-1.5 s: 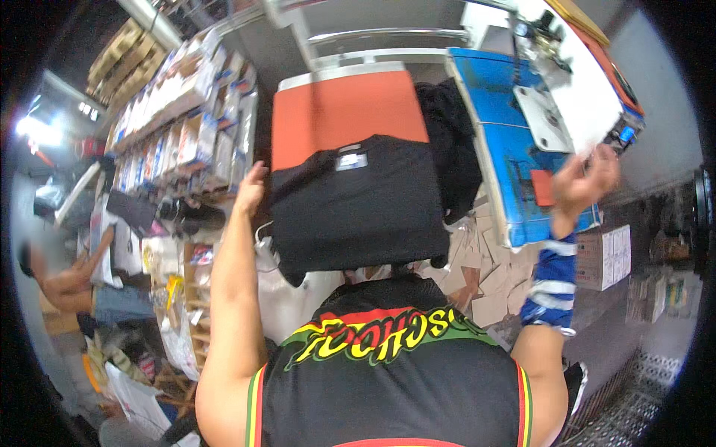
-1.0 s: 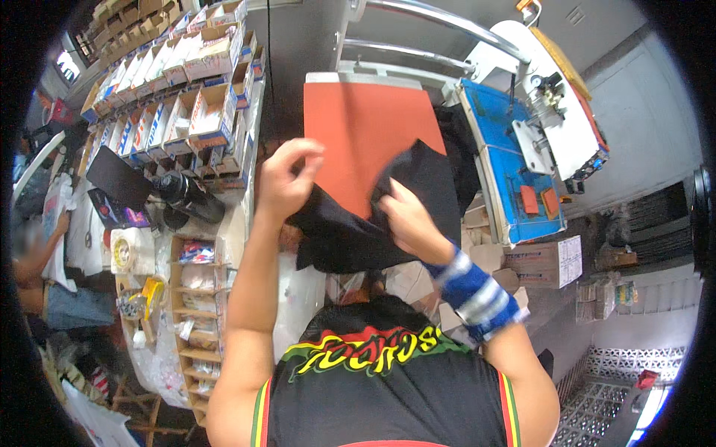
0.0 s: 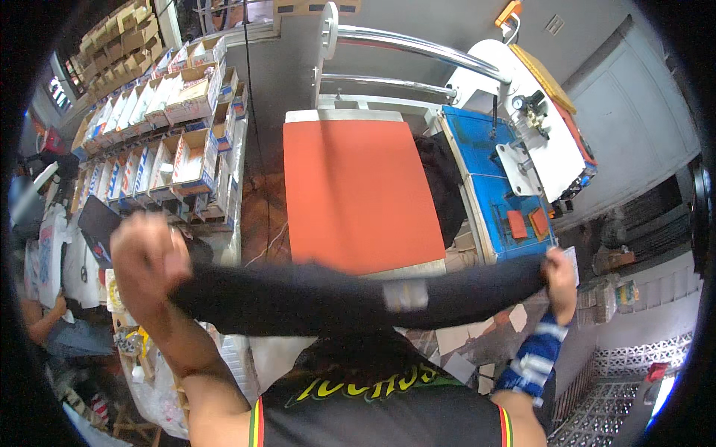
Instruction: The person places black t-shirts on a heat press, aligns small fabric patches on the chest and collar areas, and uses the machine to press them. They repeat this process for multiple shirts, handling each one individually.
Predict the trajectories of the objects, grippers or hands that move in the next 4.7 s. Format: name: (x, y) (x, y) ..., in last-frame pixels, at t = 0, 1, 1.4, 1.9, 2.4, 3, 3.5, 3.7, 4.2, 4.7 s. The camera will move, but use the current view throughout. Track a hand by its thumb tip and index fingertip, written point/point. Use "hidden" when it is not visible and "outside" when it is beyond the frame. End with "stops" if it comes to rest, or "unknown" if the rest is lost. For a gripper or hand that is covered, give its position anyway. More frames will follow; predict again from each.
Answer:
black t-shirt: (352, 299) (351, 220) (343, 248) (363, 244) (376, 232) (364, 233) (367, 242) (357, 245) (294, 247) (272, 211)
left hand: (191, 252)/(159, 260) (234, 254)/(242, 258) (230, 280)/(233, 289) (394, 216)/(399, 204) (436, 248)/(430, 235) (440, 235)/(435, 232) (352, 229)/(347, 216) (317, 228)/(313, 215) (253, 209)/(248, 213) (237, 173)/(225, 167)
right hand: (542, 265)/(538, 264) (436, 197)/(439, 200) (449, 255)/(450, 265) (448, 237)/(446, 237) (441, 244)/(445, 244) (429, 240)/(422, 239) (387, 245)/(375, 216) (356, 251)/(348, 214) (369, 204)/(332, 209) (357, 126)/(351, 119)

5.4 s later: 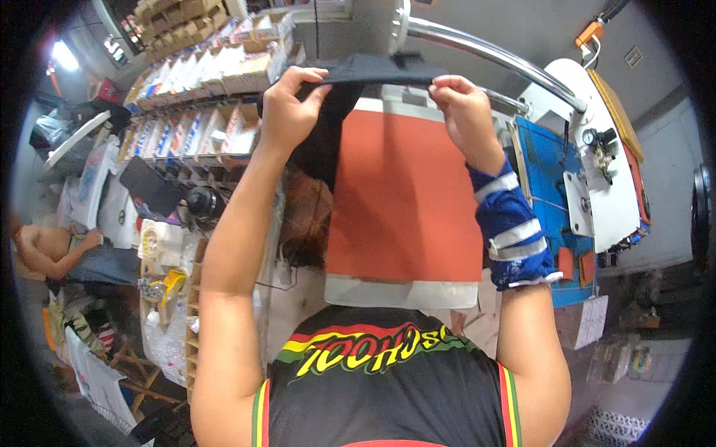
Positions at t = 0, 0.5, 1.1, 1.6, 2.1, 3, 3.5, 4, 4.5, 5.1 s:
black t-shirt: (330, 112) (379, 175) (371, 169) (377, 175) (376, 180) (371, 177) stops
small flag patch: hidden hidden hidden hidden hidden hidden hidden hidden (211, 248) (387, 266)
left hand: (319, 87)/(318, 84) (357, 214)/(362, 211) (382, 203)/(380, 186) (408, 207)/(413, 188) (409, 214)/(415, 185) (364, 246)/(364, 227) (245, 263)/(244, 262) (211, 249)/(202, 249) (201, 252)/(200, 251) (381, 249)/(382, 241)
right hand: (436, 92)/(435, 85) (428, 224)/(426, 223) (392, 188)/(408, 167) (421, 235)/(422, 219) (435, 168)/(432, 157) (449, 252)/(449, 244) (402, 179)/(408, 158) (395, 188)/(405, 164) (408, 189)/(408, 175) (392, 260)/(394, 262)

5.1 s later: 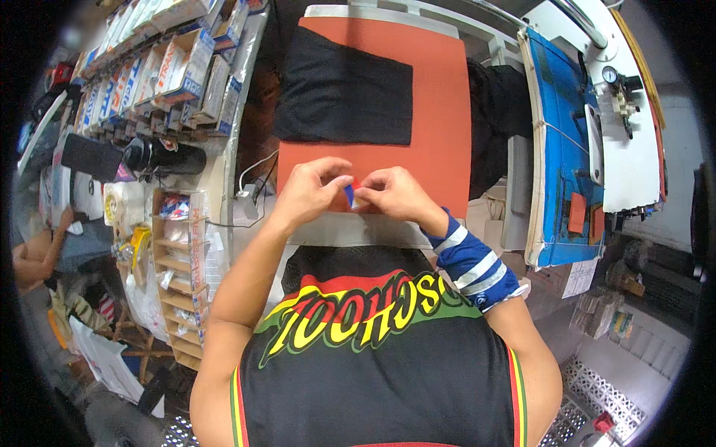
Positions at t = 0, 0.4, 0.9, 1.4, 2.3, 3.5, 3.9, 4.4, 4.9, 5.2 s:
small flag patch: (351, 197) (385, 115) stops
left hand: (342, 177)/(343, 167) (377, 120)/(382, 111) (383, 133)/(385, 116) (384, 133)/(387, 115) (387, 131)/(389, 116) (387, 132)/(389, 116) (387, 131)/(387, 116) (387, 132)/(388, 116) (386, 125)/(391, 99) (295, 98)/(303, 87)
right hand: (357, 190)/(360, 191) (388, 121)/(394, 121) (399, 159)/(401, 148) (402, 129)/(402, 120) (405, 146)/(407, 140) (408, 155)/(408, 147) (408, 155)/(408, 148) (412, 144)/(410, 138) (394, 126)/(397, 119) (393, 124)/(398, 118)

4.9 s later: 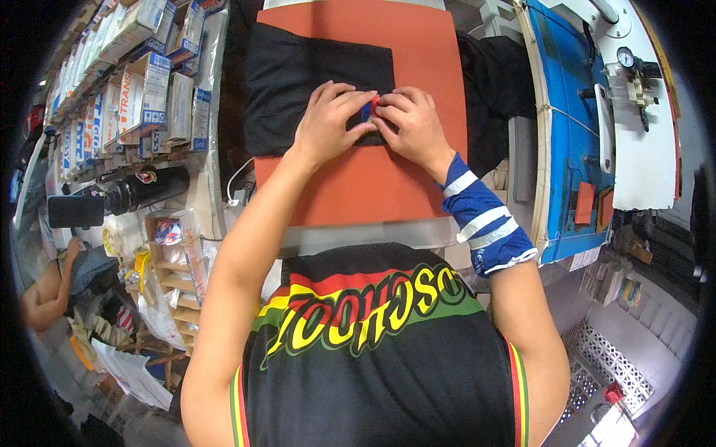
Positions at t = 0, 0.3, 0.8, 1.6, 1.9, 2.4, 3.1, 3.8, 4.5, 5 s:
black t-shirt: (492, 92) (492, 92) (492, 92) (492, 92) (495, 96) (500, 103) (506, 112) (614, 352) (655, 277) (559, 177)
blue and white heat press head: (602, 123) (602, 123) (602, 123) (576, 130) (530, 122) (436, 128) (412, 98) stops
left hand: (368, 121)/(371, 91) (264, 105)/(270, 91) (261, 90)/(254, 79) (269, 81)/(260, 66) (269, 79)/(255, 58) (243, 69)/(252, 61) (215, 293)/(210, 284) (533, 262)/(542, 246) (641, 154)/(660, 137) (491, 213)/(481, 211)
right hand: (378, 120)/(380, 112) (377, 118)/(381, 111) (604, 151)/(606, 156) (597, 195)/(595, 197) (545, 212)/(600, 213) (417, 223)/(550, 200) (486, 73)/(486, 62) (653, 345)/(660, 328) (668, 184)/(671, 178) (567, 200)/(561, 200)

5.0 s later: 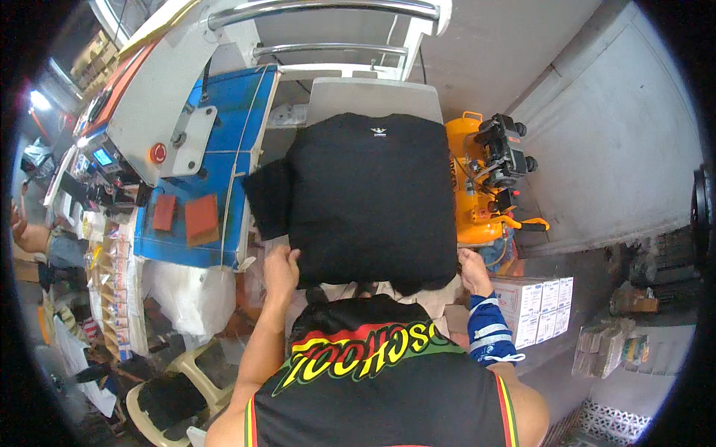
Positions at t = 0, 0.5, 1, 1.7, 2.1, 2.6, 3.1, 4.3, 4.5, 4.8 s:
black t-shirt: (367, 203) (367, 212) (370, 208) (380, 205) (370, 196) (307, 217) stops
red square rubber pad: (201, 215) (204, 211) (204, 186) hidden hidden hidden hidden hidden hidden hidden
left hand: (297, 252)/(289, 251) (223, 223)/(204, 216) (199, 187)/(193, 167) (365, 141)/(372, 144) (288, 207)/(292, 198) (286, 380)/(288, 383) (224, 299)/(227, 299) (221, 311)/(224, 315) (197, 278)/(198, 282) (183, 225)/(181, 218)
right hand: (456, 250)/(448, 252) (457, 257)/(460, 259) (395, 156)/(396, 151) (386, 141)/(386, 137) (374, 156)/(377, 143) (359, 160)/(361, 139) (131, 218)/(119, 195) (134, 218)/(135, 196) (133, 209)/(142, 197) (138, 199)/(147, 204)

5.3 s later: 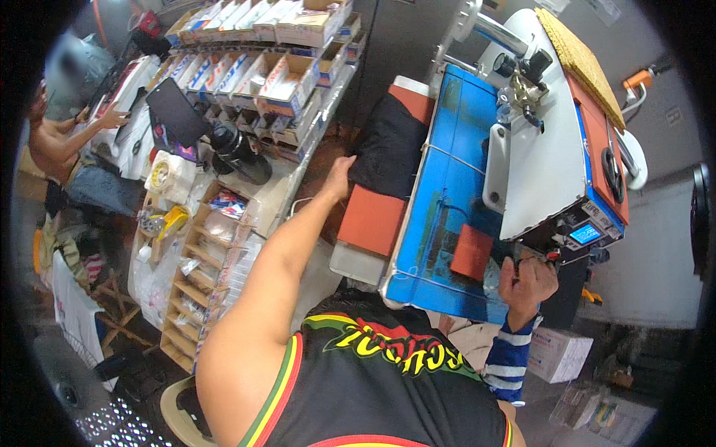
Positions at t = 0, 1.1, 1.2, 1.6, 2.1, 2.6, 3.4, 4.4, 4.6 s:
black t-shirt: (386, 145) (382, 145) (380, 146) (348, 222) (328, 311) (342, 379) outside stops
small flag patch: hidden (438, 179) (437, 181) (433, 225) hidden hidden hidden hidden hidden
blue and white heat press head: (509, 179) (585, 224) (560, 202) stops
left hand: (352, 168)/(355, 155) (321, 143)/(328, 134) (319, 145)/(327, 134) (321, 222)/(333, 208) (307, 355)/(289, 353) outside outside (241, 407)/(223, 410) (223, 414)/(219, 410)
right hand: (508, 259)/(519, 269) (630, 277)/(635, 280) (627, 280)/(634, 285) (366, 254)/(376, 217) (350, 389)/(333, 386) (331, 391)/(321, 396) outside (345, 342)/(346, 335) (326, 368)/(325, 361)

